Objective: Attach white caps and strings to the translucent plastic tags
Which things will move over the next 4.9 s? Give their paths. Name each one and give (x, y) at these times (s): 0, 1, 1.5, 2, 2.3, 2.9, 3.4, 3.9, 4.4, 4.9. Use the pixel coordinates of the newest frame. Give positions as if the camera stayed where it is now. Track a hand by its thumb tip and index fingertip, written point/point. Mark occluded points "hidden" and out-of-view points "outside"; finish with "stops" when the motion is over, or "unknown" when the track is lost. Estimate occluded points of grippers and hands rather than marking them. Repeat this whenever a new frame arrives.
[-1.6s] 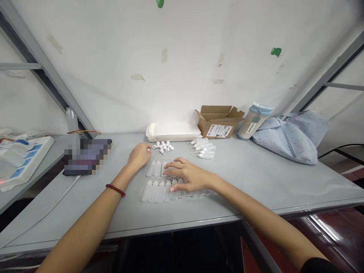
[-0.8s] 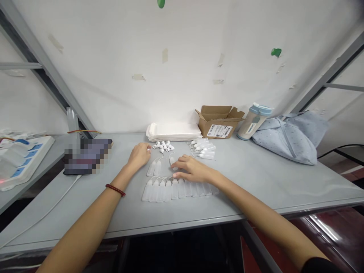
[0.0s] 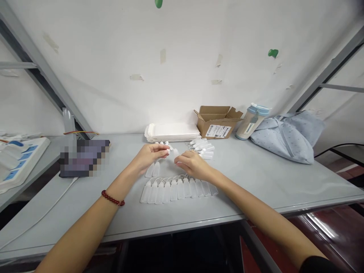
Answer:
translucent plastic bottle-shaped tag: (175, 155) (179, 154) (181, 154) stops
left hand: (170, 152)/(170, 149) (173, 152)/(174, 152) (176, 151)/(175, 153) (175, 148)/(175, 154) (176, 150)/(177, 156) (178, 151)/(176, 153) (176, 148)/(175, 153) (178, 152)/(176, 150) (179, 153)/(177, 158) (179, 154)/(177, 158)
right hand: (178, 163)/(175, 165) (187, 156)/(188, 157) (188, 153)/(188, 153) (187, 152)/(187, 152) (188, 152)/(188, 152) (187, 152)/(188, 152) (184, 149)/(183, 149) (184, 145)/(184, 159) (185, 144)/(188, 157) (182, 149)/(184, 158)

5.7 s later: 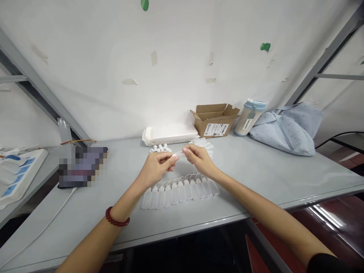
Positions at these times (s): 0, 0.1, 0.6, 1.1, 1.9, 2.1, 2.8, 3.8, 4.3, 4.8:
translucent plastic bottle-shaped tag: (180, 153) (180, 153) (181, 153) (181, 153) (181, 155) (182, 155) (181, 156) (181, 158) (187, 148) (202, 142)
white cap with string: (175, 155) (174, 155) (174, 155) (175, 156) (176, 158) (177, 159) (177, 160) (175, 159) (181, 149) (195, 141)
left hand: (180, 157)/(176, 166) (180, 157)/(176, 165) (177, 151)/(177, 163) (178, 158)/(177, 164) (180, 160)/(176, 171) (180, 161)/(176, 171) (179, 162)/(171, 174) (179, 159)/(171, 172) (159, 151)/(159, 156) (152, 154)/(155, 150)
right hand: (183, 148)/(184, 156) (183, 148)/(183, 155) (184, 148)/(183, 154) (184, 148)/(185, 156) (184, 148)/(182, 155) (183, 148)/(183, 155) (182, 149)/(184, 157) (180, 154)/(181, 163) (186, 146)/(187, 152) (200, 140)/(198, 142)

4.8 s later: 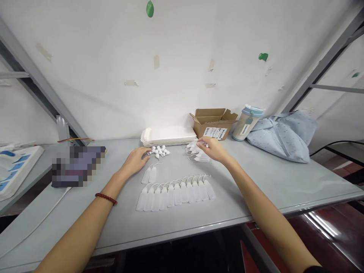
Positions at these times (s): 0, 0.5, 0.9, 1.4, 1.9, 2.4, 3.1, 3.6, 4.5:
translucent plastic bottle-shaped tag: (153, 175) (153, 175) (153, 175) (153, 175) (153, 174) (161, 174) (171, 172) (171, 168) (171, 167)
white cap with string: hidden hidden (151, 150) (153, 166) (152, 164) (156, 169) (166, 153) (167, 157) (170, 162)
left hand: (150, 155)/(153, 151) (148, 157)/(150, 156) (149, 151)/(150, 151) (153, 170)/(154, 173) (158, 163)/(151, 174) (158, 170)/(156, 177) (169, 156)/(167, 157) (167, 155)/(167, 156) (174, 156)/(174, 157)
right hand: (198, 143)/(196, 145) (201, 152)/(200, 150) (193, 152)/(192, 150) (181, 163)/(181, 163) (180, 164)/(180, 166) (178, 167)/(175, 168) (174, 175)/(170, 174) (173, 172)/(169, 170) (174, 174)/(170, 176)

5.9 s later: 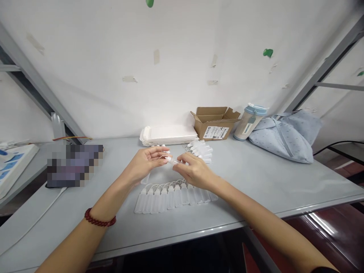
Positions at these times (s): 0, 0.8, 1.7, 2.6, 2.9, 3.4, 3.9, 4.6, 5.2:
left hand: (169, 160)/(170, 150) (173, 159)/(171, 157) (174, 158)/(173, 159) (173, 157)/(172, 164) (174, 159)/(176, 160) (175, 155)/(172, 167) (176, 159)/(174, 166) (174, 153)/(172, 170) (176, 155)/(173, 167)
right hand: (179, 166)/(175, 170) (184, 163)/(176, 167) (181, 162)/(176, 167) (182, 162)/(176, 168) (180, 162)/(177, 163) (180, 160)/(178, 155) (181, 160)/(178, 157) (180, 160)/(175, 155) (180, 160)/(174, 157)

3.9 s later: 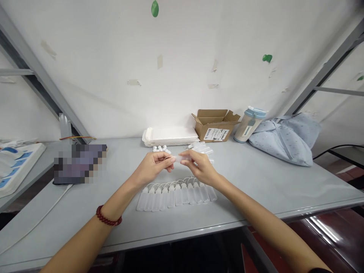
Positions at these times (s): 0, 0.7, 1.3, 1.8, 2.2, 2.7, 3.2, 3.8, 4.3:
translucent plastic bottle-shaped tag: (180, 159) (180, 158) (179, 159) (180, 159) (181, 159) (185, 153) (198, 147) hidden hidden
translucent plastic bottle-shaped tag: (148, 178) (148, 178) (148, 178) (148, 178) (148, 178) (148, 178) (148, 178) (152, 169) (169, 164)
white cap with string: (173, 158) (173, 157) (173, 159) (174, 158) (176, 160) (178, 153) (192, 147) hidden hidden
left hand: (177, 159)/(175, 165) (176, 154)/(173, 170) (177, 155)/(174, 167) (178, 157)/(174, 171) (179, 160)/(173, 172) (173, 156)/(172, 161) (152, 169)/(144, 167) (154, 167)/(153, 161) (171, 162)/(166, 159)
right hand: (182, 160)/(179, 158) (181, 160)/(177, 156) (182, 160)/(176, 158) (183, 157)/(178, 161) (182, 154)/(191, 164) (187, 148)/(190, 157) (196, 148)/(194, 146) (198, 152)/(199, 149) (178, 167)/(172, 156)

